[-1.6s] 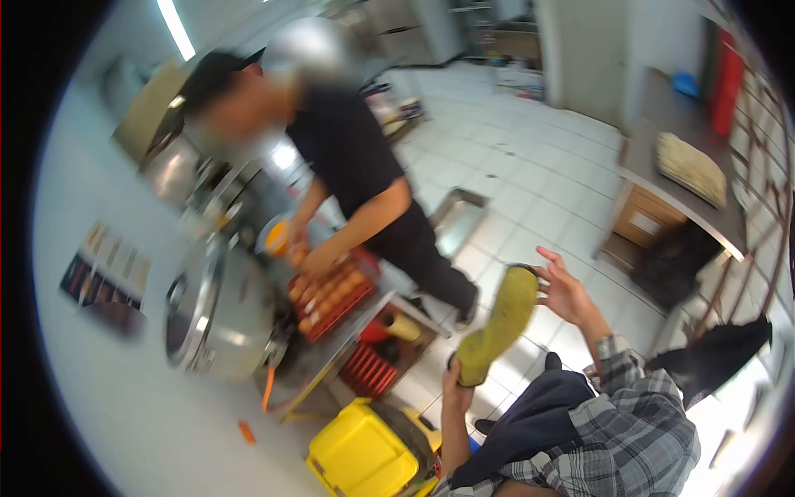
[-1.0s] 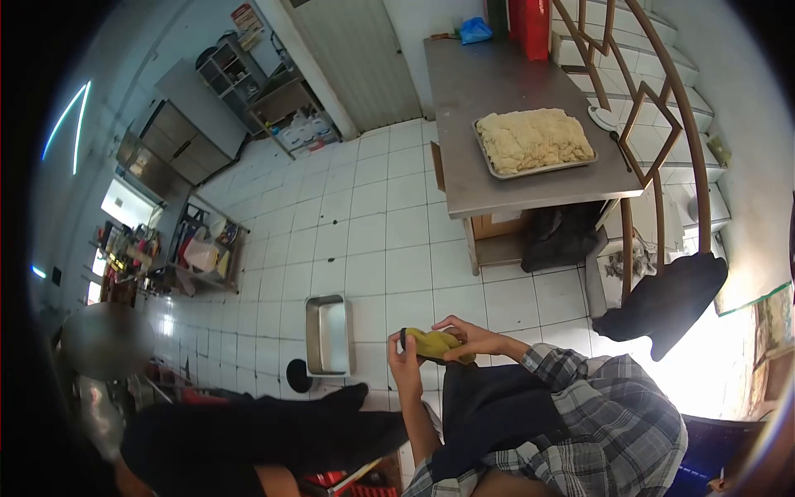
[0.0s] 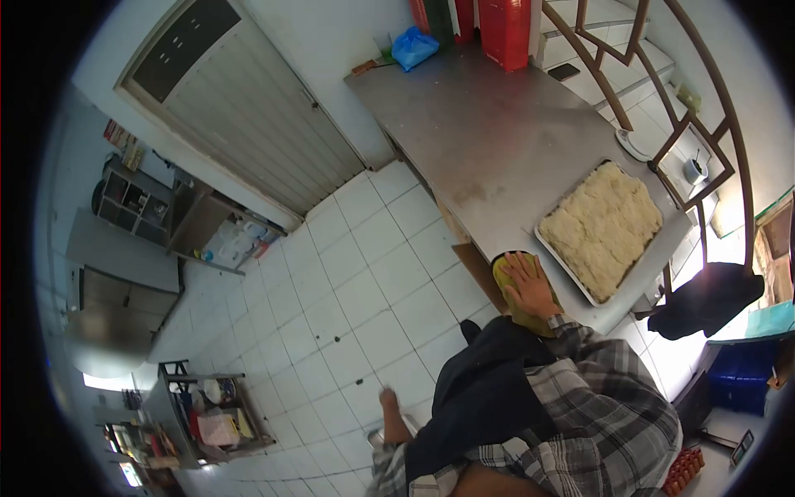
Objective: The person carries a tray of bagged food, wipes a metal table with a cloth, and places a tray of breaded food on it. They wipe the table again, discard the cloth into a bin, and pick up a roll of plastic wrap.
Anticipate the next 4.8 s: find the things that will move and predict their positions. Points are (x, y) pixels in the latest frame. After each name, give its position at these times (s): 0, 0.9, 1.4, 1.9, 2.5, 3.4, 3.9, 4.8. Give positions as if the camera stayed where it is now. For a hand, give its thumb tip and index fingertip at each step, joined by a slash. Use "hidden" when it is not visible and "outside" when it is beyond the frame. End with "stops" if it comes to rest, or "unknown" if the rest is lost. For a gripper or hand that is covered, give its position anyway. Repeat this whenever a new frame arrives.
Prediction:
yellow cloth with dark trim: (522, 291) (429, 149) (549, 182) (398, 99) (543, 133) (470, 88) (472, 70) (433, 132)
left hand: (395, 387)/(392, 385) (314, 251)/(317, 255) (333, 232)/(338, 232) (340, 202)/(341, 206) (513, 36)/(485, 13) (527, 28)/(493, 9) (432, 46)/(437, 36) (419, 37)/(421, 35)
right hand: (509, 282)/(505, 260) (424, 152)/(437, 137) (562, 168)/(581, 165) (390, 98)/(393, 89) (549, 133)/(564, 121) (466, 81)/(476, 74) (472, 64)/(481, 56) (435, 131)/(449, 127)

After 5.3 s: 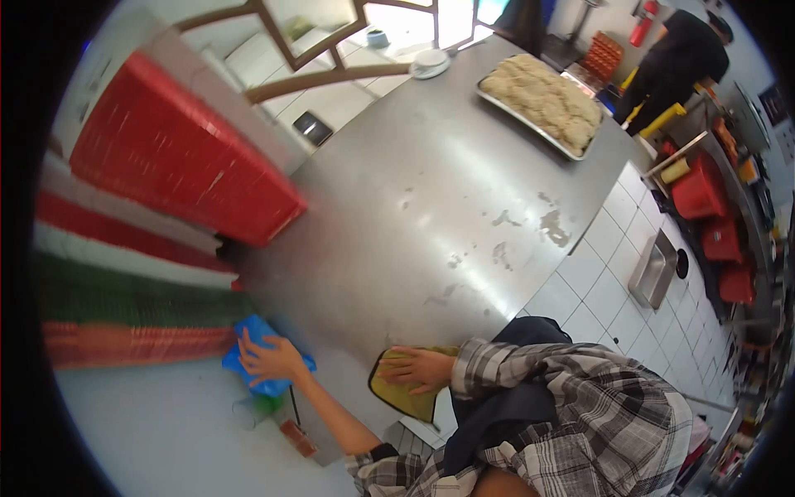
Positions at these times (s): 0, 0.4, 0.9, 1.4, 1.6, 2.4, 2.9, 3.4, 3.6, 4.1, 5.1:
yellow cloth with dark trim: (410, 379) (571, 208) (619, 143) (501, 239) (383, 274) hidden hidden hidden hidden hidden (300, 259)
left hand: (265, 336)/(247, 328) (425, 282)/(412, 270) (471, 343)/(452, 343) (464, 409)/(449, 422) (419, 437)/(404, 448) (526, 321)/(529, 313) (557, 276)/(555, 259) (591, 270)/(583, 261) (637, 280)/(632, 276) (648, 300)/(643, 294) (580, 373)/(574, 373)
right hand: (411, 385)/(386, 372) (564, 209)/(567, 185) (612, 140)/(618, 137) (487, 244)/(487, 214) (350, 265)/(351, 243) (572, 351)/(565, 341) (606, 454)/(606, 453) unknown

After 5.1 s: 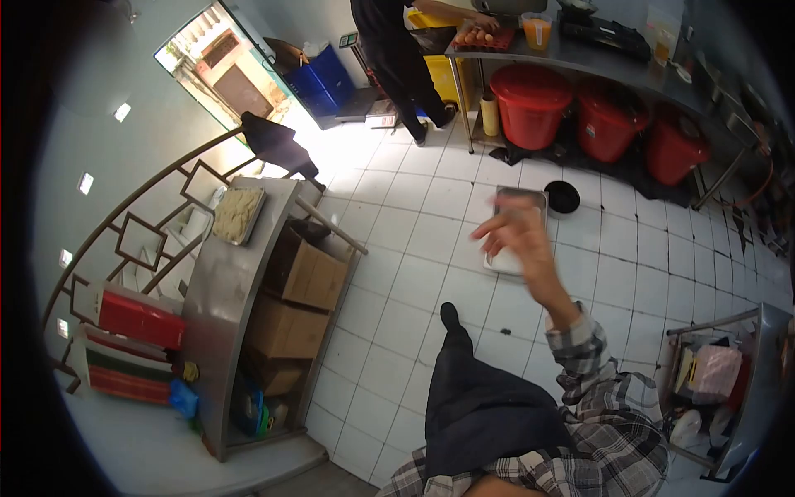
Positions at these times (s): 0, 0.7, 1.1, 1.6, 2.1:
yellowish roll of plastic wrap: (489, 116) (489, 116) (487, 115) (485, 136) (360, 210)
left hand: (423, 442)/(423, 442) (376, 283)/(377, 288) (466, 264)/(471, 272) (520, 253)/(528, 258) (405, 285)/(413, 292)
right hand: (508, 235)/(506, 208) (494, 121)/(496, 119) (492, 116)/(490, 103) (484, 134)/(489, 128) (367, 186)/(360, 179)

